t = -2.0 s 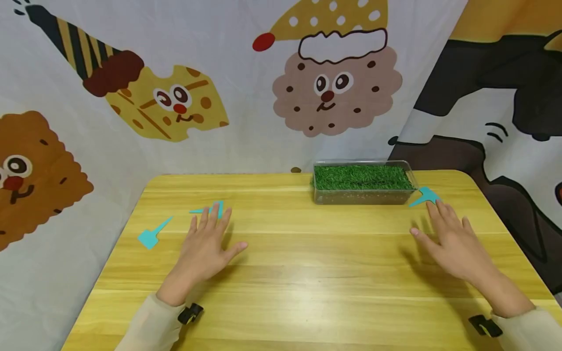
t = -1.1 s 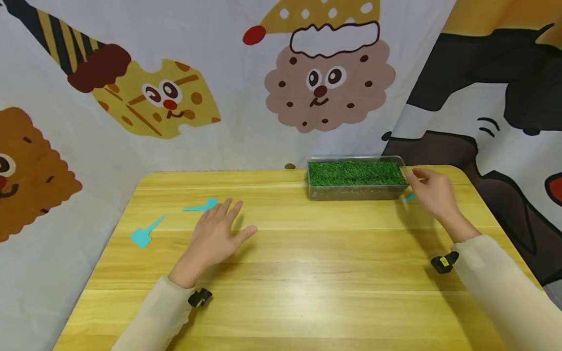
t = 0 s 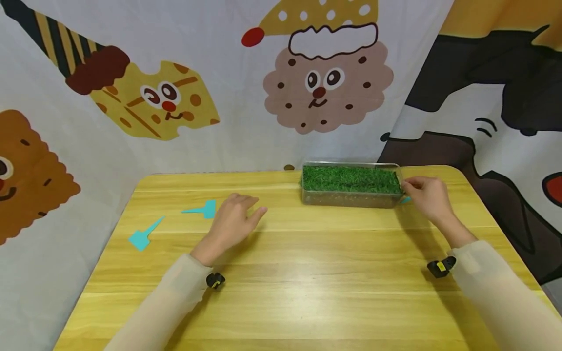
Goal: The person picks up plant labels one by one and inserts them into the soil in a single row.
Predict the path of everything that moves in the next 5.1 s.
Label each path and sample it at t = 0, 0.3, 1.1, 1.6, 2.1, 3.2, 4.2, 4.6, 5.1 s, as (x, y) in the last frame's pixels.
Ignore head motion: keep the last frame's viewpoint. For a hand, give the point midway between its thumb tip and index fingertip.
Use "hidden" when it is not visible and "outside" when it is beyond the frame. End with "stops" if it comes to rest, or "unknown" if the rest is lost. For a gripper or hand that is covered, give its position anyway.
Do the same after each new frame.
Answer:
clear planter tray with artificial grass: (351, 184) (348, 187) (336, 201) (330, 208) (325, 213) (320, 225) (318, 236) (317, 242) (315, 250)
left hand: (264, 205) (270, 203) (283, 200) (275, 211) (270, 216) (262, 233) (258, 244) (257, 251) (254, 259)
right hand: (406, 183) (403, 186) (392, 197) (385, 204) (382, 209) (377, 225) (376, 239) (377, 247) (376, 257)

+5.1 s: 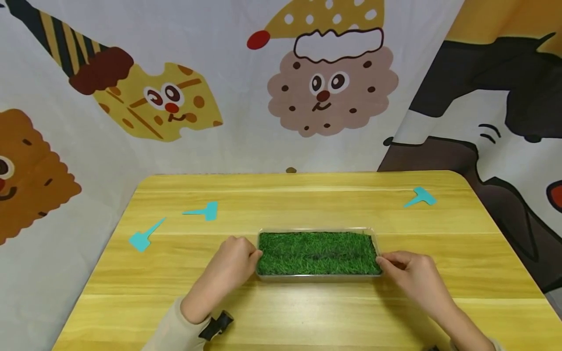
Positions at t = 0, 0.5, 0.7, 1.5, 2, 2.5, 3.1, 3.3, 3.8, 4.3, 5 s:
turquoise T-shaped plant label: (422, 197) (422, 197) (422, 197) (422, 197) (420, 195) (418, 195) (418, 197) (415, 199) (412, 205) (411, 204) (411, 199)
right hand: (379, 262) (379, 264) (382, 254) (422, 196) (425, 189) (422, 189) (421, 198) (420, 198) (420, 198) (422, 196) (424, 193)

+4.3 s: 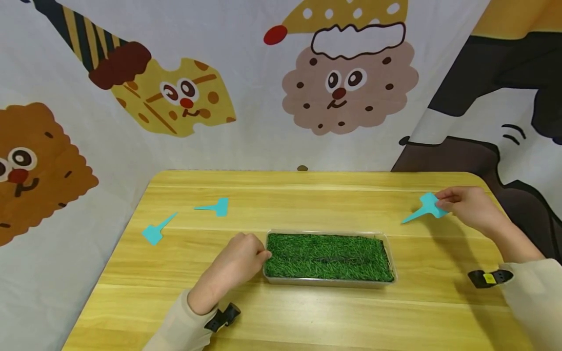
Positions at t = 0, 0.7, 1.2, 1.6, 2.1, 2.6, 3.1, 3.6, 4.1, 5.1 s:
turquoise T-shaped plant label: (429, 207) (430, 201) (429, 202) (427, 206) (421, 211) (416, 219) (406, 228) (388, 239) (380, 244) (370, 251)
right hand: (439, 199) (443, 196) (443, 198) (445, 202) (442, 207) (436, 214) (424, 227) (401, 238) (392, 243) (378, 248)

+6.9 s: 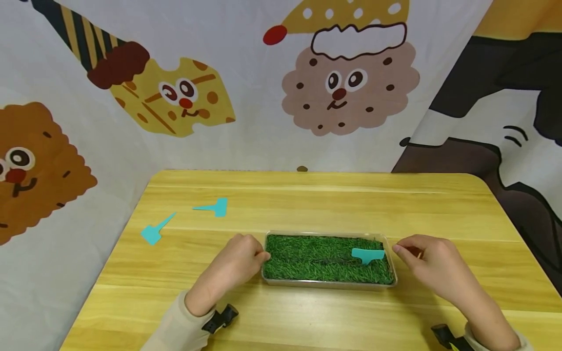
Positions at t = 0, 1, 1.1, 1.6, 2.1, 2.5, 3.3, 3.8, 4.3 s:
turquoise T-shaped plant label: (217, 208) (217, 208) (217, 208) (217, 208) (217, 208) (223, 206) (222, 208) (223, 217) (224, 217)
left hand: (264, 264) (263, 262) (262, 262) (254, 225) (236, 201) (232, 199) (226, 206) (221, 216) (218, 207)
right hand: (395, 249) (391, 260) stops

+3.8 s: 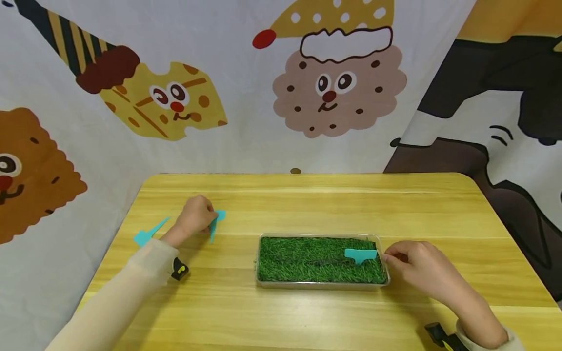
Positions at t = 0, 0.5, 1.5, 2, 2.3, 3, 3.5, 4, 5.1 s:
turquoise T-shaped plant label: (216, 219) (217, 220) (217, 219) (218, 217) (216, 212) (216, 192) (217, 190) (229, 195) (271, 216)
left hand: (214, 219) (211, 210) (215, 220) (216, 214) (214, 207) (209, 191) (208, 192) (221, 198) (261, 218)

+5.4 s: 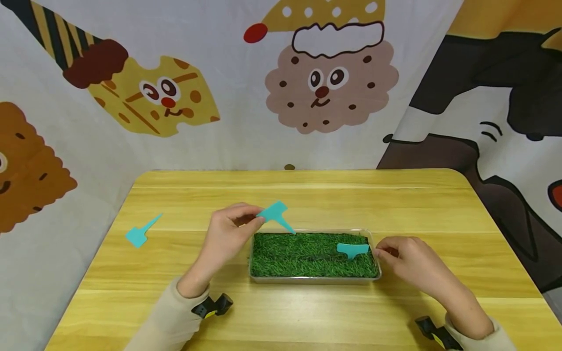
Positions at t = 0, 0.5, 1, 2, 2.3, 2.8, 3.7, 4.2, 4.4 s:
turquoise T-shaped plant label: (275, 214) (293, 219) (301, 229) (306, 241) (308, 243) (309, 246) (310, 249) stops
left hand: (266, 217) (284, 221) (293, 228) (299, 240) (301, 241) (303, 245) (303, 248) stops

